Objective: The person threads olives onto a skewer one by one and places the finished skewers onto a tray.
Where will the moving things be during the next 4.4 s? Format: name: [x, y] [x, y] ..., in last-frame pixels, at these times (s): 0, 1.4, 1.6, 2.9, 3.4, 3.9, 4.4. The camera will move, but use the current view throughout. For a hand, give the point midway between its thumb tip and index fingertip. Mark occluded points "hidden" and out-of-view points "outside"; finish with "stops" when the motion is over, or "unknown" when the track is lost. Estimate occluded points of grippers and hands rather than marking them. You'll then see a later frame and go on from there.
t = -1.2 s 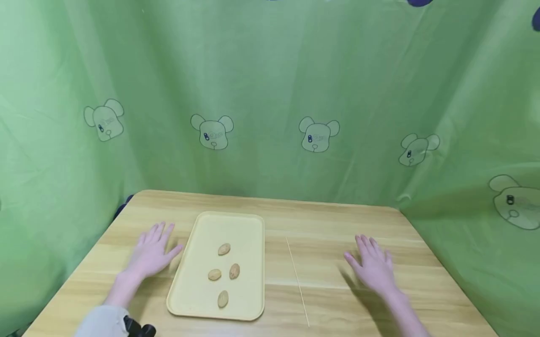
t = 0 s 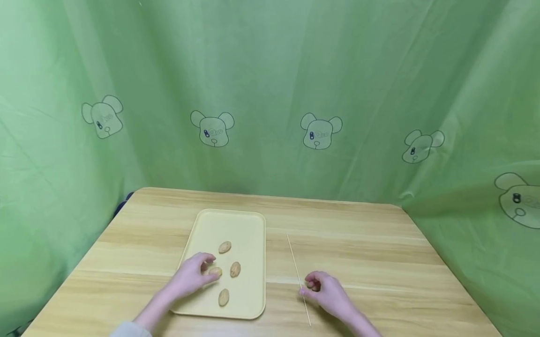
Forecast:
thin wooden skewer: [299, 279] [298, 271] [302, 267] [304, 274] [297, 273] [295, 275] [292, 278]
tan oval olive: [215, 272] [214, 271] [213, 268] [222, 260] [234, 260] stops
left hand: [232, 266] [231, 270] [229, 266] [239, 259] [247, 258] [251, 259] [251, 261]
right hand: [314, 285] [329, 285] [332, 281] [335, 279] [339, 281] [342, 284] [339, 286]

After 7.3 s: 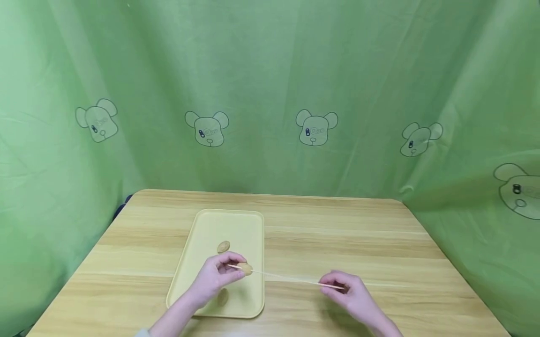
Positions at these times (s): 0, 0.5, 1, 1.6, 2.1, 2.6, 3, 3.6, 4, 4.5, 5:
thin wooden skewer: [285, 277] [284, 272] [281, 269] [279, 271] [270, 271] [264, 269] [261, 269] [257, 270] [257, 271] [255, 272] [260, 273]
tan oval olive: [245, 269] [240, 263] [236, 260] [237, 262] [236, 264] [239, 265] [242, 265] [245, 268] [249, 270] [252, 271] [252, 273]
right hand: [333, 285] [335, 280] [335, 278] [334, 278] [325, 278] [319, 276] [316, 275] [311, 275] stops

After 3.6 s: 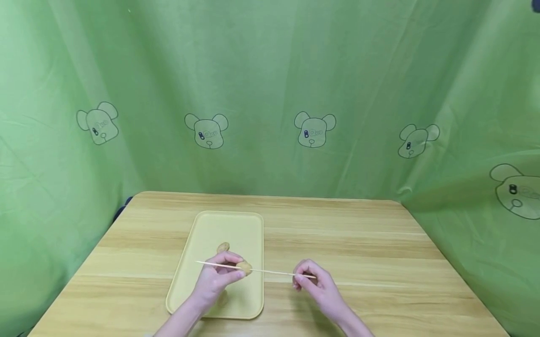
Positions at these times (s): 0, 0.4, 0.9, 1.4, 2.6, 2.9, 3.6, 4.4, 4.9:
tan oval olive: [244, 268] [248, 270] [251, 272] [251, 273] [255, 275] [255, 275] [257, 276] stops
left hand: [258, 267] [261, 269] [265, 270] [265, 273] [268, 275] [269, 274] stops
right hand: [309, 275] [308, 276] [306, 277] [305, 276] [307, 281] [305, 281] [302, 280] stops

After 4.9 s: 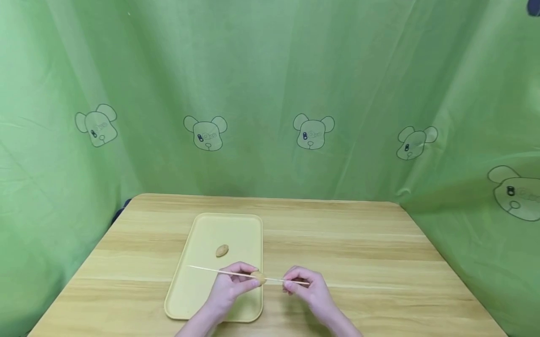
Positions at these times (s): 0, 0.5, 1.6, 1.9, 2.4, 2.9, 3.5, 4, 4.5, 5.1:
thin wooden skewer: [249, 275] [248, 275] [271, 258] [283, 261] [287, 264] [286, 265] [286, 267] [288, 266] [301, 276] [303, 275]
tan oval olive: [258, 277] [258, 276] [280, 262] [290, 266] [294, 267] [292, 270] [292, 272] [294, 270] [304, 279] [312, 280]
tan oval olive: hidden hidden [220, 301] [220, 301] [220, 301] [220, 300] [224, 293] [229, 282] [239, 278] [240, 278]
left hand: [271, 275] [272, 274] [250, 265] [237, 271] [236, 289] [238, 295] [242, 288] [247, 279] [256, 271] [257, 276]
right hand: [297, 282] [297, 279] [315, 268] [325, 271] [328, 274] [327, 276] [327, 277] [329, 277] [339, 281] [347, 283]

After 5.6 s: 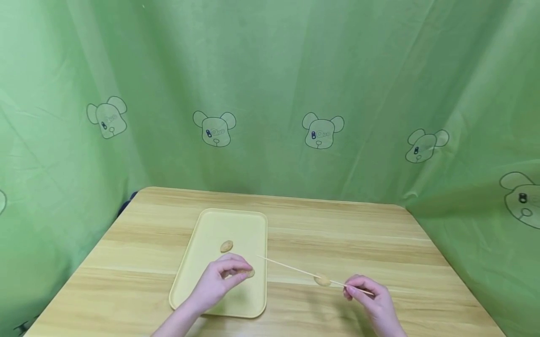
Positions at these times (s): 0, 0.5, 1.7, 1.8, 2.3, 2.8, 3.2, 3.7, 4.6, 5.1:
thin wooden skewer: [316, 276] [315, 281] [312, 286] [311, 286] [303, 282] [298, 283] [298, 281] [295, 281] [285, 280] [279, 279]
tan oval olive: [323, 281] [320, 285] [319, 289] [319, 289] [313, 286] [308, 286] [310, 285] [307, 285] [296, 282] [290, 282]
right hand: [358, 286] [357, 290] [356, 293] [356, 292] [349, 290] [345, 290] [347, 291] [344, 290] [333, 287] [326, 286]

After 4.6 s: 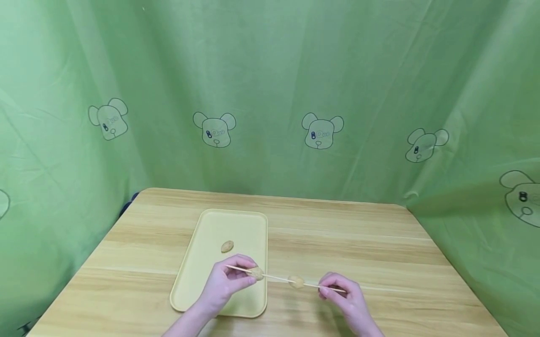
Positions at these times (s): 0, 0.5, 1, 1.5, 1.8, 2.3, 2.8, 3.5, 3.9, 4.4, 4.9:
thin wooden skewer: [285, 279] [279, 278] [273, 278] [271, 279] [271, 279] [271, 280] [281, 275] [295, 267] [299, 267] stops
tan oval olive: [296, 282] [290, 281] [284, 281] [283, 282] [283, 283] [282, 285] [290, 280] [305, 274] [309, 274] stops
tan oval olive: [255, 273] [257, 276] [260, 276] [263, 278] [265, 279] [266, 281] [274, 275] [290, 266] [293, 267] stops
left hand: [269, 271] [271, 274] [273, 276] [275, 277] [277, 279] [278, 280] [268, 267] [245, 250] [248, 258] [253, 267] [253, 264]
right hand: [333, 287] [326, 286] [321, 285] [319, 286] [318, 288] [316, 289] [324, 285] [339, 281] [343, 281] stops

